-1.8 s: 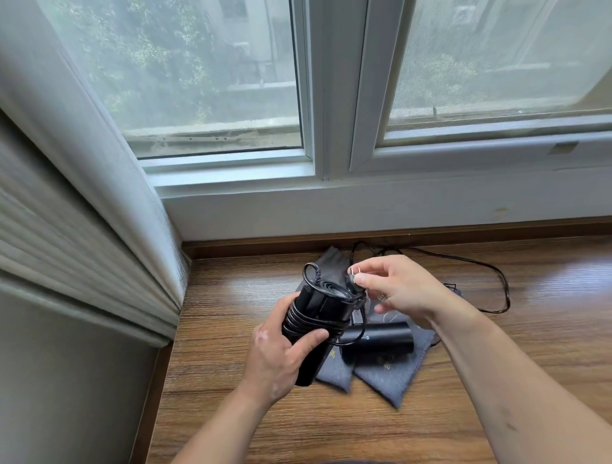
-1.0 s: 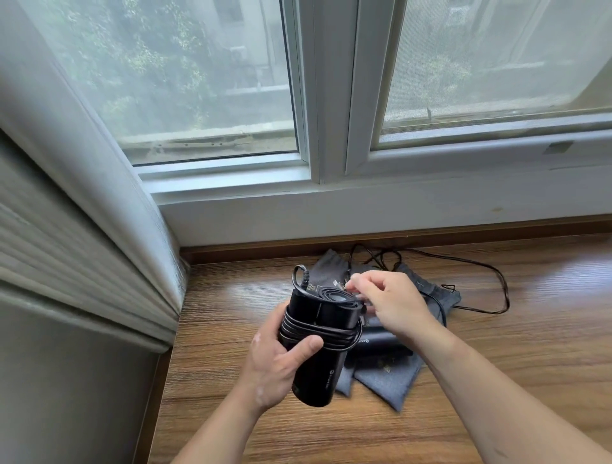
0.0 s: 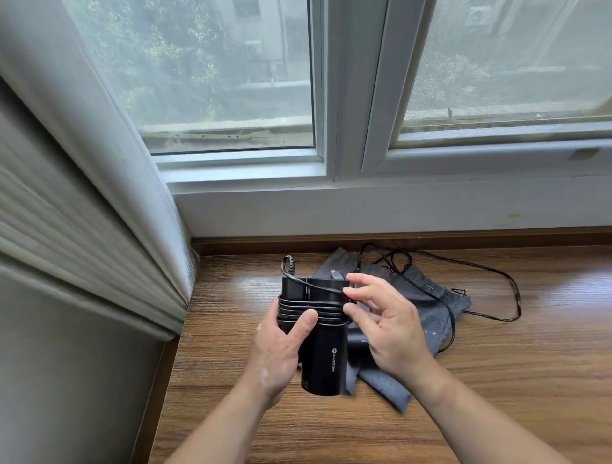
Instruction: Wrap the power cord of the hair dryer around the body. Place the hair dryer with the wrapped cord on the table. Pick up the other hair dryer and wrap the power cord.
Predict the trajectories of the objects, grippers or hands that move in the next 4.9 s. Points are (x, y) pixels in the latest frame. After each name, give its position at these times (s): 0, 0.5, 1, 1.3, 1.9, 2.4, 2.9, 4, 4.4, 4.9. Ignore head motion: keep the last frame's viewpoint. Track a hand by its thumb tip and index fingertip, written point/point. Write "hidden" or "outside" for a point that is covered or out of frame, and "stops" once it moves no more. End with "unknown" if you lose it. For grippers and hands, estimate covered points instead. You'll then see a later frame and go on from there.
black folding hair dryer: (318, 335) (306, 336) (257, 344) (241, 329) (237, 310) stops
black folding hair dryer: (358, 342) (358, 342) (358, 342) (358, 342) (358, 342) (356, 342) (397, 338) (331, 329) (329, 329) (348, 321)
left hand: (315, 312)/(309, 301) (301, 316)/(299, 308) (261, 349)/(246, 327) (243, 335)/(227, 314) (232, 321)/(217, 303) (293, 333)/(275, 310) (370, 360)/(346, 324) (326, 317)/(317, 296) (325, 310)/(310, 287) (323, 284)/(313, 282)
right hand: (346, 306)/(342, 291) (323, 332)/(323, 287) (261, 362)/(273, 338) (239, 341)/(253, 323) (245, 329)/(259, 307) (370, 350)/(369, 324) (405, 365)/(404, 324) (356, 303)/(355, 285) (347, 317)/(362, 320) (351, 291)/(348, 300)

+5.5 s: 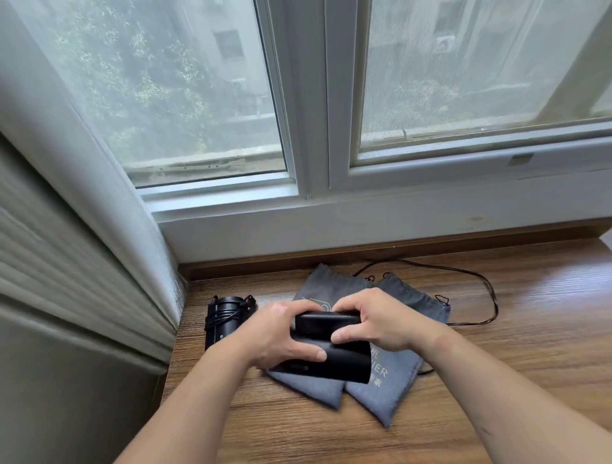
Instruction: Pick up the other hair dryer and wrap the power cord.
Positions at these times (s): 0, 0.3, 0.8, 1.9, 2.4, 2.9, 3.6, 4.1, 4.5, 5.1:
black folding hair dryer: (327, 348) (323, 339) (330, 334) (316, 331) (319, 330) (314, 327) (325, 334) (324, 319) stops
left hand: (324, 356)/(324, 307) (321, 347)/(313, 319) (336, 385)/(314, 301) (325, 330)/(306, 304) (318, 301)/(302, 294) (324, 321)/(309, 288) (313, 318)/(331, 307) (361, 335)/(280, 276) (349, 340)/(310, 278) (340, 335)/(316, 273)
right hand: (332, 338)/(332, 325) (338, 340)/(334, 299) (342, 355)/(336, 296) (351, 293)/(338, 274) (344, 290)/(341, 308) (340, 309)/(331, 310) (345, 309)/(336, 308) (329, 308)/(343, 311) (342, 314)/(336, 297) (334, 309)/(329, 288)

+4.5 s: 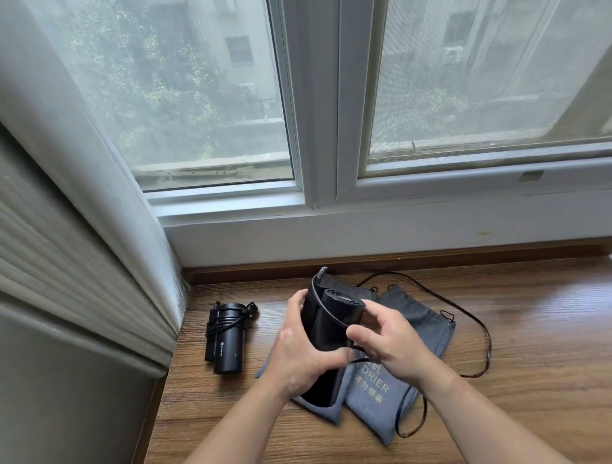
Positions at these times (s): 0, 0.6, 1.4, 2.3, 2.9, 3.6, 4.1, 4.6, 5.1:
black folding hair dryer: (329, 340) (326, 336) (296, 325) (250, 343) (284, 333) (282, 338) (302, 348) (309, 333) (317, 318)
left hand: (353, 356)/(314, 290) (343, 350)/(321, 286) (319, 319)/(282, 282) (269, 337)/(249, 312) (301, 328)/(279, 299) (297, 332)/(282, 308) (312, 346)/(311, 312) (308, 317)/(297, 300) (345, 342)/(290, 282)
right hand: (346, 328)/(340, 311) (338, 324)/(334, 301) (333, 340)/(332, 303) (394, 312)/(397, 320) (346, 337)/(329, 321) (316, 329)/(309, 333) (328, 314)/(331, 314) (325, 299)/(337, 319) (328, 322)/(332, 325)

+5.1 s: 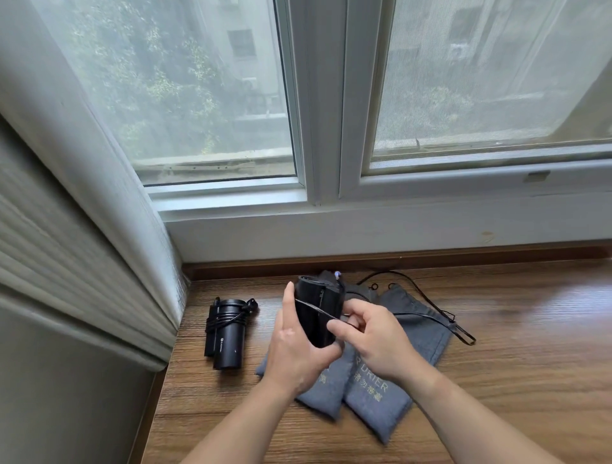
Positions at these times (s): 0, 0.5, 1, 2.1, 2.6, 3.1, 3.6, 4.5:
black folding hair dryer: (318, 316) (324, 338) (323, 341) (329, 335) (323, 341) (321, 345) (312, 347) (307, 330)
left hand: (346, 341)/(291, 280) (328, 343)/(333, 320) (319, 343)/(347, 326) (345, 361)/(310, 284) (336, 353)/(333, 315) (328, 352)/(326, 316) (323, 354)/(306, 319) (332, 349)/(291, 282)
right hand: (329, 320)/(334, 324) (343, 312)/(361, 313) (336, 307)/(335, 320) (346, 326)/(345, 318) (337, 323)/(326, 300) (314, 327)/(335, 301) (333, 336)/(331, 304) (335, 326)/(331, 312)

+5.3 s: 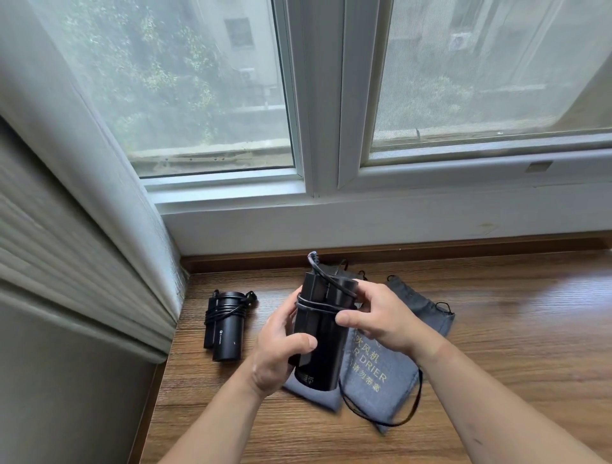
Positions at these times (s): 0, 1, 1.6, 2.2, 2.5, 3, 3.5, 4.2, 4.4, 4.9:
black folding hair dryer: (322, 327) (321, 318) (327, 307) (325, 323) (326, 311) (314, 320) (315, 325) (327, 302) (328, 300) (331, 307)
left hand: (321, 339)/(327, 298) (338, 336)/(315, 293) (345, 326)/(296, 251) (338, 348)/(330, 278) (360, 328)/(315, 266) (333, 330)/(311, 278) (321, 329)/(319, 287) (320, 297)/(302, 274) (355, 321)/(305, 267) (346, 335)/(321, 270)
right hand: (330, 316)/(327, 296) (333, 306)/(334, 278) (325, 315)/(336, 273) (334, 318)/(334, 285) (326, 315)/(337, 288) (332, 314)/(336, 287) (357, 304)/(355, 303) (366, 296)/(356, 295) (358, 292)/(353, 299) (340, 317)/(354, 319)

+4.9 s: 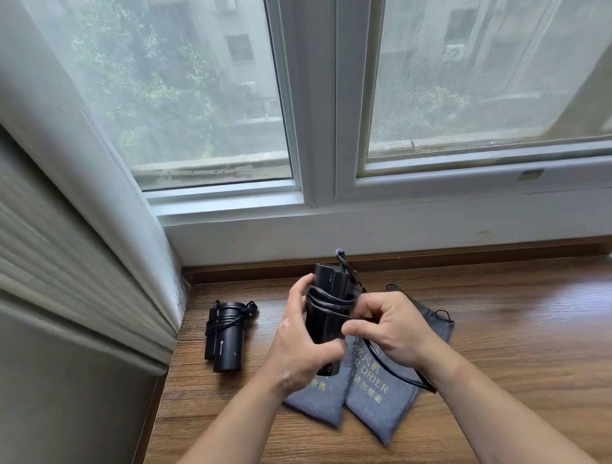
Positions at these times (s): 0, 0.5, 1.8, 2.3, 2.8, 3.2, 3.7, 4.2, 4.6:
black folding hair dryer: (329, 316) (317, 316) (327, 313) (331, 331) (330, 320) (326, 333) (332, 321) (327, 323) (327, 305)
left hand: (344, 343)/(319, 279) (318, 341)/(313, 289) (351, 339)/(290, 264) (351, 361)/(311, 277) (344, 348)/(320, 275) (334, 358)/(326, 302) (334, 343)/(326, 295) (333, 344)/(321, 304) (363, 344)/(290, 271)
right hand: (338, 325)/(352, 328) (342, 318)/(355, 329) (332, 340)/(331, 310) (338, 350)/(331, 318) (337, 338)/(332, 311) (343, 338)/(339, 305) (338, 332)/(339, 305) (340, 326)/(335, 313) (329, 314)/(328, 307)

